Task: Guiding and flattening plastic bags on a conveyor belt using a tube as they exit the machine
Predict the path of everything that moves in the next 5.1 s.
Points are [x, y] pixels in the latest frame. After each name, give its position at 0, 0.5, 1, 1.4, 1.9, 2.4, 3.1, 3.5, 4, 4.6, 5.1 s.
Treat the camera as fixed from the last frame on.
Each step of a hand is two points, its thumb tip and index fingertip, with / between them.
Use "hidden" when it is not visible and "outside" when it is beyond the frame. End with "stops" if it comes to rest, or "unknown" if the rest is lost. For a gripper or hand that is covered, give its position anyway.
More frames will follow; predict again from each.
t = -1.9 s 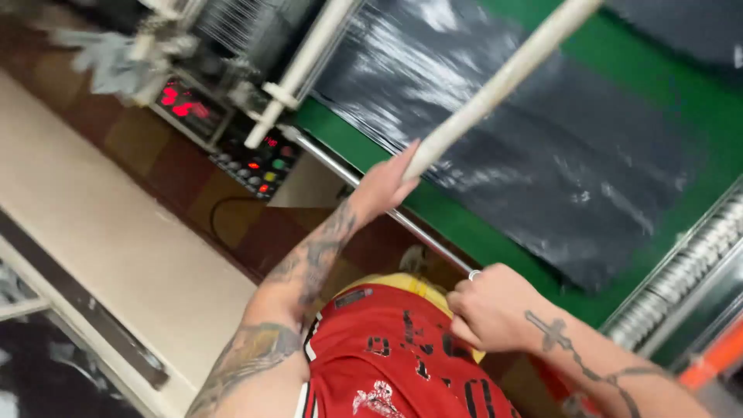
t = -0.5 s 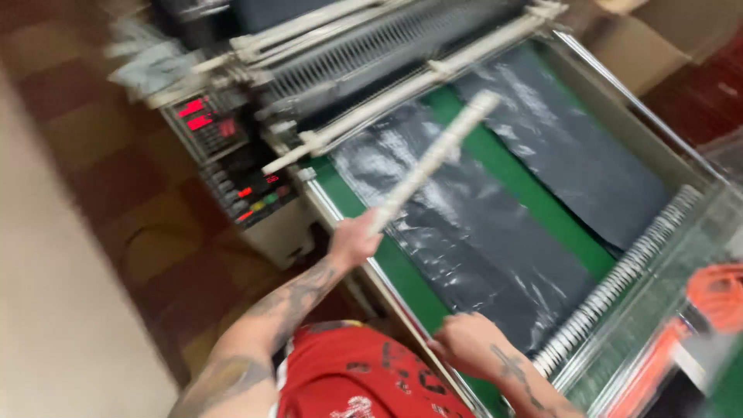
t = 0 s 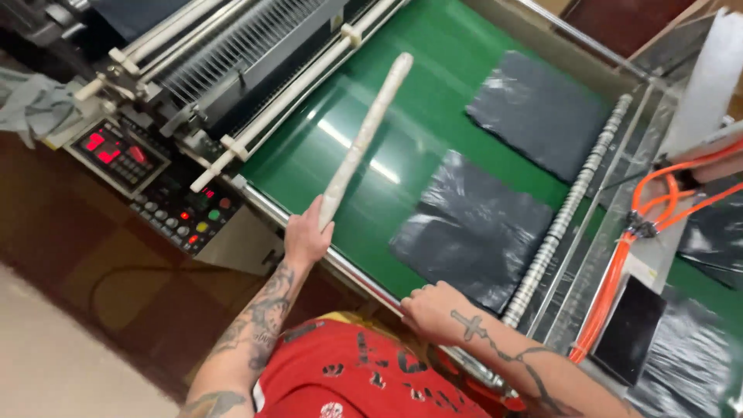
long white wrapped tube: [361, 144] [363, 133] [422, 101] [513, 182] [397, 165] [377, 158] [366, 72] [505, 186] [445, 165] [330, 99] [490, 168]
left hand: [332, 226]/[322, 196] [336, 211]/[322, 184] [419, 130]/[405, 105] [512, 187]/[513, 183] [343, 226]/[340, 200] [340, 221]/[326, 193] [350, 129]/[336, 101] [508, 199]/[498, 180] [382, 225]/[385, 196] [308, 168]/[295, 141] [487, 184]/[484, 167]
right hand: [402, 321]/[415, 314] [407, 318]/[416, 307] [411, 318]/[410, 325] [421, 332]/[414, 339] [423, 328]/[421, 334] [415, 310]/[402, 312] [410, 308]/[409, 313] [404, 319]/[399, 317] [404, 314]/[407, 326] [412, 317]/[415, 323] [398, 317]/[398, 330]

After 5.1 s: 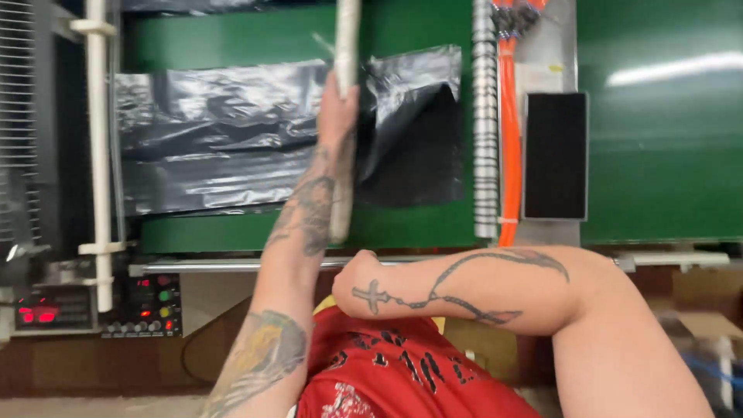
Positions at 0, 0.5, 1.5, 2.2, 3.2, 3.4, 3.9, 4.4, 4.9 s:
long white wrapped tube: [346, 67] [320, 94] [203, 50] [293, 97] [237, 51] [365, 57] [243, 99] [130, 137] [244, 52]
left hand: [355, 87]/[341, 70] [302, 185]/[286, 156] [246, 129]/[220, 113] [278, 211]/[259, 181] [257, 92]/[232, 81] [373, 69]/[354, 59] [256, 207]/[229, 181] [189, 231]/[154, 220] [265, 84]/[236, 68]
right hand: [350, 291]/[359, 299] [346, 289]/[357, 300] [354, 299]/[359, 303] [350, 297]/[362, 300] [355, 291]/[365, 300] [357, 291]/[365, 301] [353, 293]/[363, 296] [354, 300]/[364, 298] [367, 281]/[377, 289]

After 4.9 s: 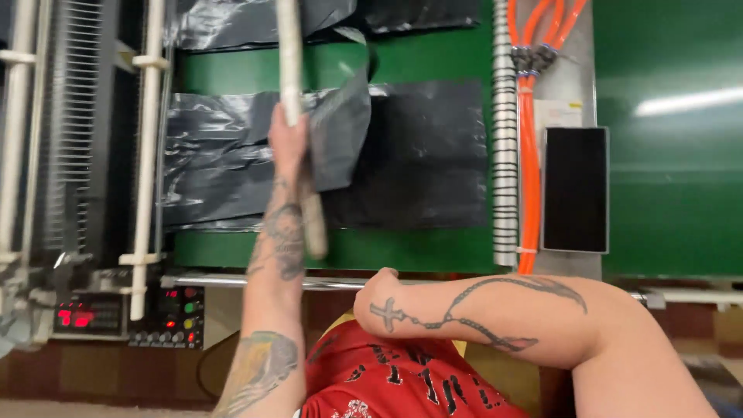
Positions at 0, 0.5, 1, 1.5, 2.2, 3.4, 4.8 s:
long white wrapped tube: [291, 87] [370, 128] [217, 171] [175, 110] [382, 125] [307, 68] [140, 98]
left hand: [308, 115]/[283, 101] [367, 152]/[356, 130] [259, 257]/[232, 244] [223, 194]/[193, 181] [375, 135]/[373, 123] [328, 131]/[313, 121] [200, 191]/[160, 176]
right hand: [396, 299]/[406, 308] [399, 313]/[408, 320] [393, 318]/[402, 314] [392, 328]/[386, 320] [384, 315]/[386, 313] [398, 329]/[399, 319] [391, 330]/[399, 329]

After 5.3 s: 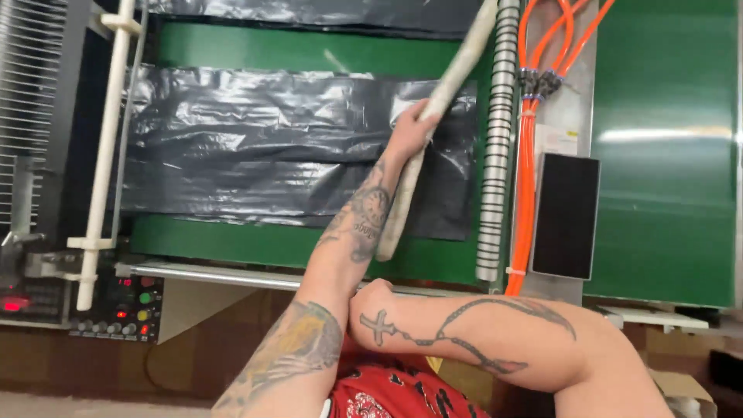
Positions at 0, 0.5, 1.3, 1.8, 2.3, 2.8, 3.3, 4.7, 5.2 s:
long white wrapped tube: [439, 104] [224, 134] [197, 43] [397, 92] [165, 169] [155, 122] [145, 195] [145, 213] [183, 90]
left hand: [438, 111]/[427, 96] [226, 240]/[203, 216] [219, 141]/[189, 115] [394, 101]/[397, 97] [195, 279]/[171, 257] [190, 199]/[157, 179] [178, 263]/[139, 252] [171, 266]/[139, 252] [200, 146]/[184, 124]
right hand: [358, 309]/[367, 314] [355, 332]/[355, 326] [354, 340]/[353, 327] [348, 325]/[355, 329] [350, 330]/[356, 326] [349, 342]/[360, 334] [345, 337]/[348, 357] [327, 336]/[335, 333] [319, 341]/[324, 341]

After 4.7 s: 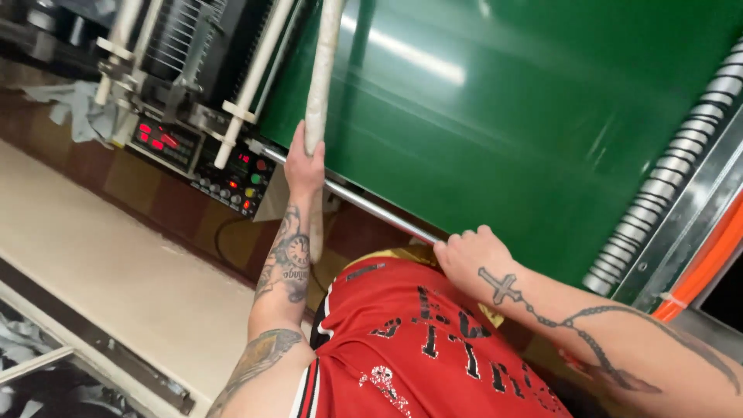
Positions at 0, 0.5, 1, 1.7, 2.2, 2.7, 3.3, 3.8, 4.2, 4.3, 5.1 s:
long white wrapped tube: [319, 87] outside [566, 64] [355, 64] [365, 72] [329, 15] [600, 89] [400, 85] [323, 37] [324, 15] [542, 86]
left hand: [322, 144]/[301, 121] [396, 36]/[388, 9] [557, 72]/[562, 68] [349, 182]/[332, 160] [349, 177]/[335, 153] [329, 92]/[306, 62] [604, 86]/[606, 84] [364, 181]/[350, 155] [324, 136]/[301, 111] [324, 106]/[300, 77] [530, 100]/[533, 82]
right hand: [449, 257]/[452, 259] [445, 257]/[445, 261] [452, 274]/[446, 280] [448, 288]/[451, 263] [440, 283]/[447, 263] [441, 267]/[449, 260] [449, 282]/[451, 288] [455, 284]/[460, 284] [440, 257]/[442, 240] [439, 254]/[443, 242] [442, 269]/[446, 281]

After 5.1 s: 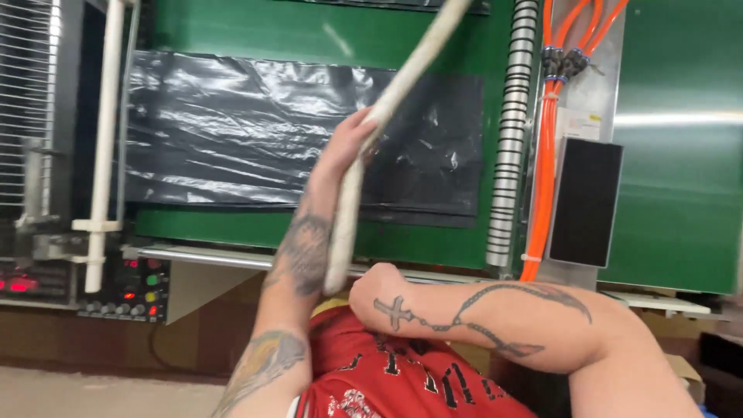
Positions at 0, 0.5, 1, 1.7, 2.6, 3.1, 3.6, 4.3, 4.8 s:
long white wrapped tube: [383, 110] [189, 163] [170, 95] [370, 102] [420, 116] [442, 122] [293, 98] [138, 102] [423, 66]
left hand: [377, 125]/[375, 109] [224, 228]/[189, 214] [197, 146]/[158, 123] [378, 106]/[378, 95] unknown
right hand: [362, 302]/[370, 311] [362, 294]/[377, 297] [360, 303]/[366, 308] [370, 310]/[373, 317] unknown

